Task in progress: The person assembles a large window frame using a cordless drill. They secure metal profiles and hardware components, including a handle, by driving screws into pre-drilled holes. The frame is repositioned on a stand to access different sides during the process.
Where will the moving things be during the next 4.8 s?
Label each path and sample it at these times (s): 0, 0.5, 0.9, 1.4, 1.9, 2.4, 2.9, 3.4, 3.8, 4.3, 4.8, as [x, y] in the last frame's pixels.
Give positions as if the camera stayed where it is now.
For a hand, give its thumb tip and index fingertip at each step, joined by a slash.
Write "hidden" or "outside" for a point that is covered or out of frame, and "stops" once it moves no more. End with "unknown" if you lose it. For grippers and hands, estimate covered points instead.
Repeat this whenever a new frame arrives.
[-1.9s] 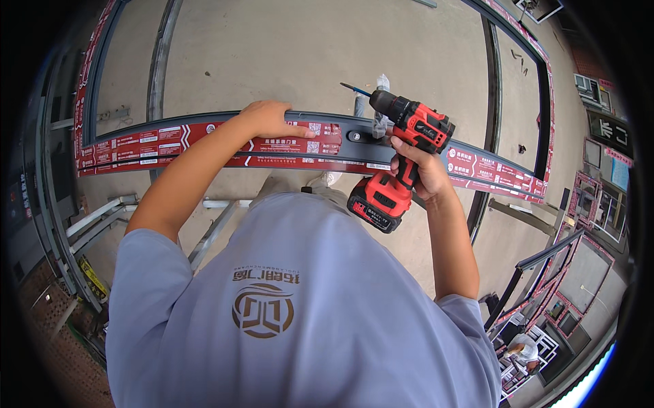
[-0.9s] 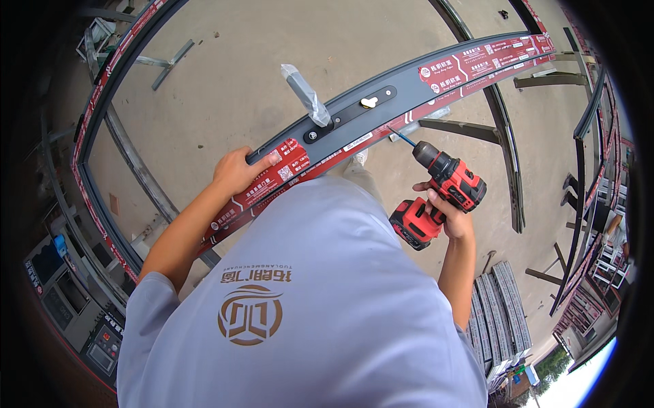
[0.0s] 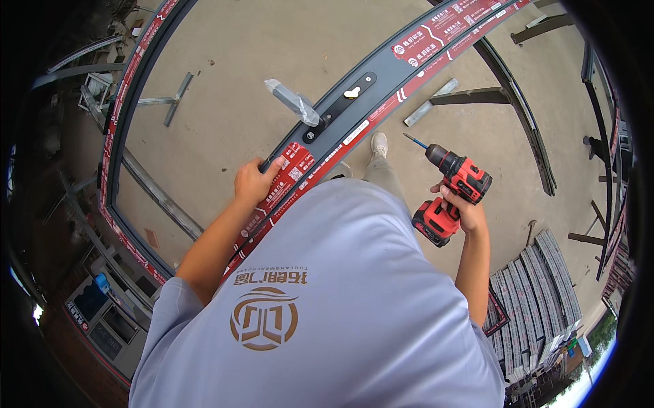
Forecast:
red and black cordless drill: [456, 190] [446, 211] [444, 227] [433, 226] [444, 216] [427, 207] [421, 182] [411, 167] [418, 170] stops
large gray window frame with red tape and handle: [317, 135] [311, 127] [307, 126] [304, 125] [305, 116] [288, 114] [260, 125] [255, 104] [273, 128] [303, 129] [302, 130]
left hand: [282, 160]/[264, 170] [278, 152]/[280, 161] [271, 150]/[276, 160] [277, 155]/[269, 144] [306, 149]/[276, 120] [288, 143]/[263, 124] [273, 157]/[239, 135] [274, 163]/[240, 134] [288, 156]/[255, 136] [303, 157]/[281, 125] [299, 165]/[284, 141]
right hand: [442, 188]/[443, 182] [433, 207]/[436, 203] [431, 223]/[432, 219] [421, 217]/[425, 219] [448, 204]/[432, 194] [413, 199]/[414, 198] [410, 181]/[412, 180] [403, 174]/[408, 173] [380, 160]/[382, 157] [318, 157]/[326, 137] [306, 159]/[331, 147]

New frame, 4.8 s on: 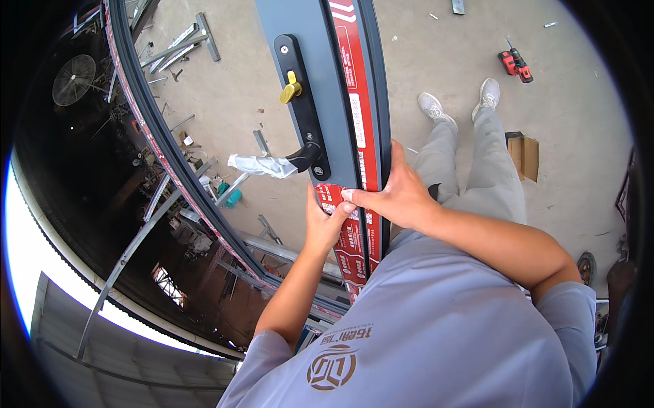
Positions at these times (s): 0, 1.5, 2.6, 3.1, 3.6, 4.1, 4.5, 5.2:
large gray window frame with red tape and handle: [327, 158] [335, 146] [349, 147] [343, 145] [348, 149] [350, 138] [358, 136] [359, 142]
left hand: [354, 203]/[327, 177] [388, 266]/[410, 230] [386, 270]/[388, 224] [388, 265]/[390, 220] [376, 269]/[384, 226] [371, 256]/[380, 219] [368, 245]/[378, 215] [370, 233]/[379, 214]
right hand: [353, 195]/[381, 144] [311, 192]/[308, 178] [327, 154]/[343, 112] [318, 158]/[337, 114] [320, 154]/[341, 113] [316, 151]/[340, 110] [322, 153]/[339, 114] [328, 160]/[345, 125]

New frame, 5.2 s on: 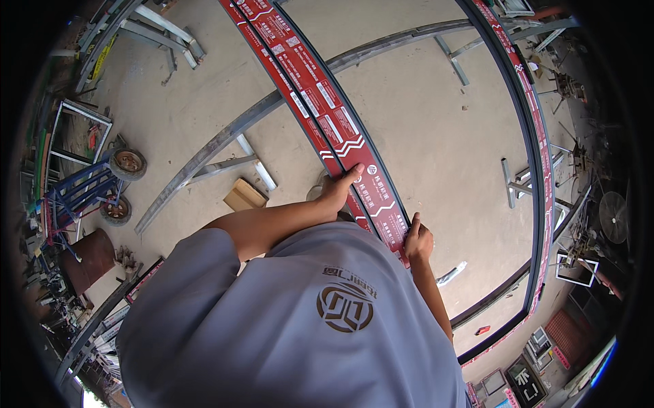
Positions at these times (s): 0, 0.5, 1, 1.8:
large gray window frame with red tape and handle: [402, 255] [407, 269] [417, 281] [410, 285]
left hand: [361, 167]/[357, 169] [359, 176]/[355, 174] [336, 203]/[326, 196] [306, 298]/[306, 290]
right hand: [417, 215]/[409, 234] [416, 216]/[409, 229] [381, 259]/[383, 261] [212, 262]/[211, 260]

